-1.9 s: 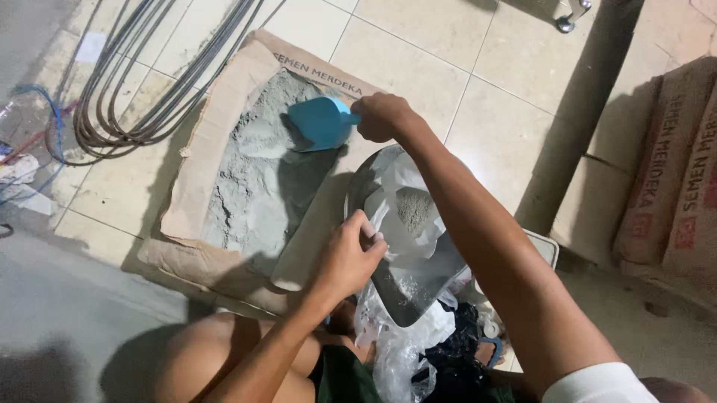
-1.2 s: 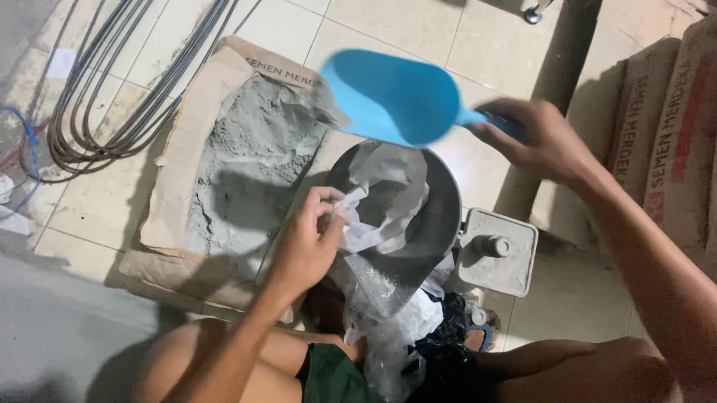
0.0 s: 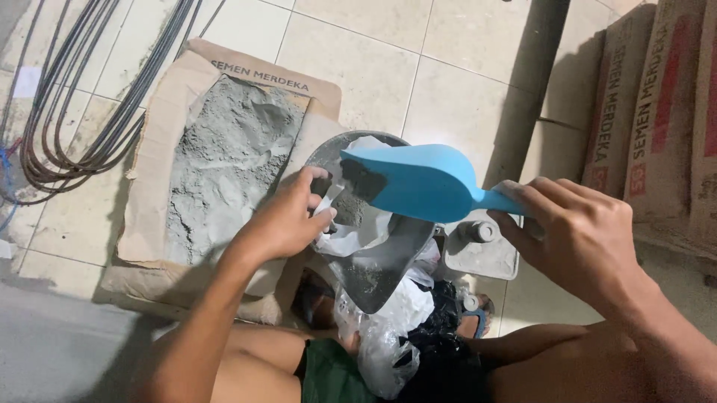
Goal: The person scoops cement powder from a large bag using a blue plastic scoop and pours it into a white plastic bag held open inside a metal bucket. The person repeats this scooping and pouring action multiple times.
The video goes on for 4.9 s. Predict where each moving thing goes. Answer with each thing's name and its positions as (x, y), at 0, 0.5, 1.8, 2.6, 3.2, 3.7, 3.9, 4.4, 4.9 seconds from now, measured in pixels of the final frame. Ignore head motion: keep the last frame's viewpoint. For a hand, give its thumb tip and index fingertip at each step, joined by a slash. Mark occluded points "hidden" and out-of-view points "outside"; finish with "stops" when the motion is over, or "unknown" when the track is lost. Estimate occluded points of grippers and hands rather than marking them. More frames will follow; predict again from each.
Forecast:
blue plastic scoop: (423, 184) (425, 191) (479, 156) (291, 135) (271, 143) (275, 139) (279, 125) (412, 149) (452, 192)
white plastic bag: (354, 210) (346, 213) (376, 203) (371, 211) (343, 214) (348, 208) (360, 206) stops
left hand: (328, 214)/(319, 176) (309, 161)/(300, 151) (350, 235)/(346, 225) (375, 232)/(342, 207) (317, 231)/(329, 251) (323, 234)/(325, 231) (323, 232)/(323, 240) (319, 227)/(318, 232) (343, 187)/(339, 142)
right hand: (498, 208)/(503, 189) (514, 223)/(518, 199) (570, 210)/(554, 207) (383, 165)/(377, 145) (304, 140)/(312, 129) (311, 136)/(316, 127) (330, 124)/(329, 113) (490, 196)/(486, 179) (536, 240)/(526, 224)

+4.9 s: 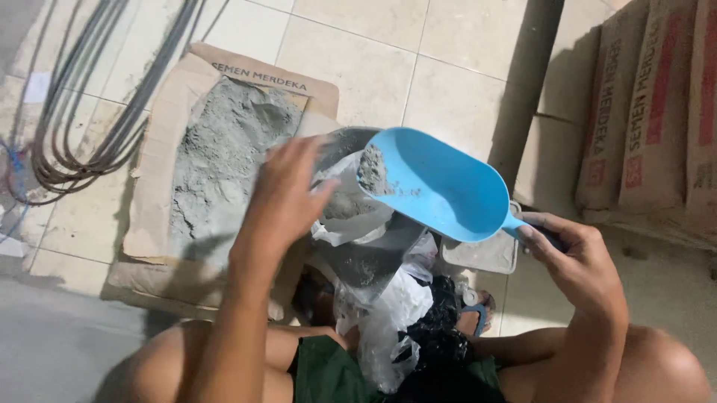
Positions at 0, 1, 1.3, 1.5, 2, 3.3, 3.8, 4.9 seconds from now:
blue plastic scoop: (443, 188) (443, 198) (442, 188) (443, 192) (423, 203) (421, 192) (465, 187) (229, 166)
white plastic bag: (350, 201) (360, 182) (351, 190) (350, 190) (346, 190) (351, 192) (358, 188) (345, 206)
left hand: (334, 183)/(329, 139) (342, 242)/(369, 182) (336, 243)/(338, 233) (335, 245)/(348, 228) (337, 244)/(347, 227) (322, 168)/(359, 118) (383, 115)/(375, 89) (346, 222)/(331, 231)
right hand: (524, 233)/(515, 218) (515, 241)/(512, 230) (513, 234)/(515, 217) (515, 241)/(517, 224) (498, 249)/(501, 228) (494, 247)/(502, 218) (545, 244)/(539, 230) (297, 144)/(301, 82)

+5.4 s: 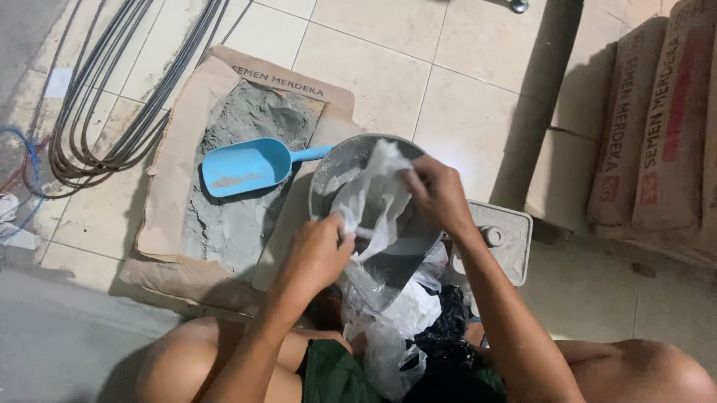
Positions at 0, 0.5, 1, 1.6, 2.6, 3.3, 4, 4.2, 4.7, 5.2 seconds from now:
blue plastic scoop: (251, 167) (251, 167) (251, 167) (251, 167) (251, 167) (251, 167) (238, 112) (252, 95) (251, 123) (254, 127)
white plastic bag: (372, 201) (385, 198) (370, 203) (375, 205) (376, 212) (364, 207) (366, 203) (367, 204) (360, 211) (366, 212)
left hand: (355, 240)/(343, 244) (356, 216)/(355, 213) (355, 231)/(351, 208) (341, 223)/(326, 198) (349, 256)/(333, 216) (350, 240)/(349, 233) (340, 238)/(343, 225) (341, 237)/(346, 215) (336, 232)/(345, 224) (340, 233)/(343, 214)
right hand: (409, 176)/(401, 176) (420, 184)/(444, 131) (384, 162)/(379, 156) (417, 180)/(416, 159) (399, 192)/(399, 153) (303, 151)/(292, 145) (323, 100)/(326, 106) (315, 82)/(336, 83) (311, 118)/(327, 123) (323, 123)/(335, 122)

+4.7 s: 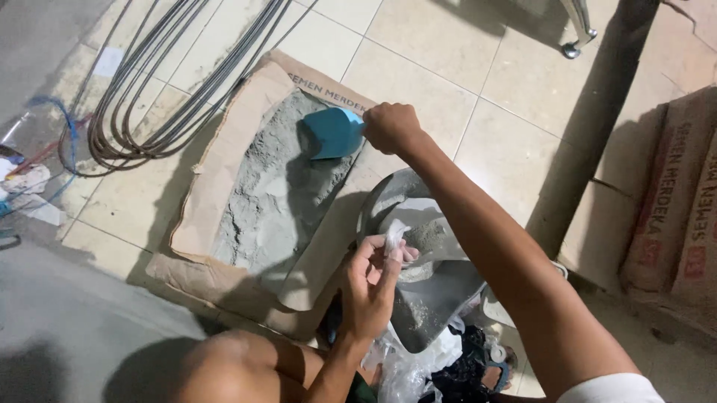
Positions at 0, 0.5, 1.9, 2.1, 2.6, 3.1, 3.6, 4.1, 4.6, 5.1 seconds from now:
blue plastic scoop: (335, 132) (339, 137) (552, 259) (548, 261) (544, 266) (542, 266) (544, 269) (574, 268) (552, 268) (542, 260)
white plastic bag: (423, 237) (429, 239) (438, 234) (439, 234) (443, 240) (442, 239) (439, 236) (423, 227) (424, 225) (436, 229)
left hand: (398, 255)/(406, 248) (401, 257)/(404, 236) (411, 249)/(408, 240) (416, 248)/(415, 237) (418, 257)/(418, 250) (417, 258)/(418, 250) (410, 220)/(404, 222) (424, 189)/(429, 193) (388, 244)/(365, 243) (408, 252)/(407, 240)
right hand: (365, 128)/(380, 135) (377, 135)/(388, 136) (582, 332)/(585, 316) (572, 324)/(576, 313) (574, 335)/(584, 317) (571, 336)/(583, 316) (576, 338)/(577, 318) (607, 347)/(601, 329) (580, 337)/(572, 324) (558, 314)/(567, 292)

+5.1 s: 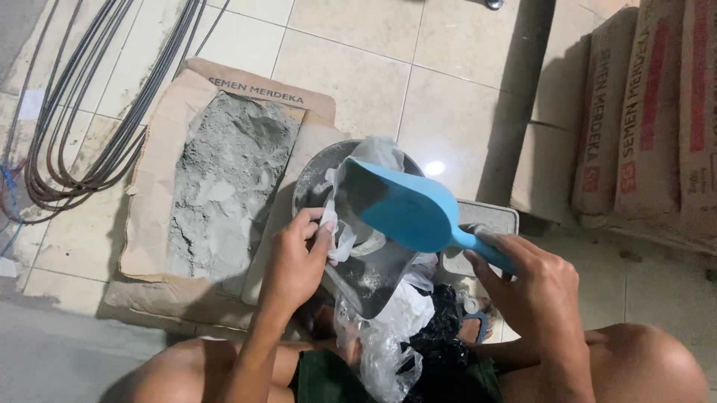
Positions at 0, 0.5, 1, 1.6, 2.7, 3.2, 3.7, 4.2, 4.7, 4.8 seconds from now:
blue plastic scoop: (408, 208) (414, 208) (437, 150) (417, 64) (449, 82) (434, 103) (333, 52) (248, 114) (251, 125) (257, 124)
white plastic bag: (354, 204) (351, 206) (357, 201) (352, 192) (364, 193) (361, 210) (360, 205) (350, 216) stops
left hand: (329, 231)/(329, 220) (331, 231)/(334, 219) (330, 233)/(306, 223) (312, 212)/(316, 210) (318, 217)/(327, 216) (323, 243)/(324, 251) (333, 253)/(327, 237) (326, 256)/(329, 245) stops
right hand: (476, 258)/(481, 235) (477, 272)/(484, 243) (432, 244)/(447, 237) (393, 161)/(395, 166) (418, 183)/(416, 179) (412, 195)/(419, 201) (392, 125)/(392, 119) (286, 111)/(298, 117) (285, 123)/(285, 127) (292, 120)/(293, 123)

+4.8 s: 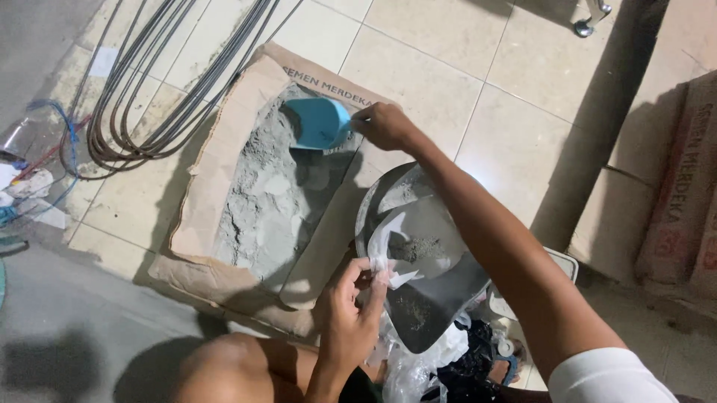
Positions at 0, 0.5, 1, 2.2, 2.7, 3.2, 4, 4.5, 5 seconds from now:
blue plastic scoop: (319, 123) (351, 106) (480, 180) (497, 261) (499, 263) (510, 258) (521, 241) (493, 254) (423, 173)
left hand: (385, 280)/(387, 271) (381, 275)/(382, 267) (391, 276)/(394, 256) (396, 284)/(402, 274) (419, 238)/(423, 188) (391, 231)/(397, 229) (424, 264)/(415, 249) (419, 310)/(410, 293) (379, 279)/(372, 263)
right hand: (355, 125)/(354, 127) (410, 123)/(403, 124) (580, 240)/(548, 231) (585, 331)/(585, 300) (589, 332)/(590, 297) (607, 319)/(592, 295) (623, 314)/(600, 292) (586, 336)/(561, 314) (499, 266)/(476, 243)

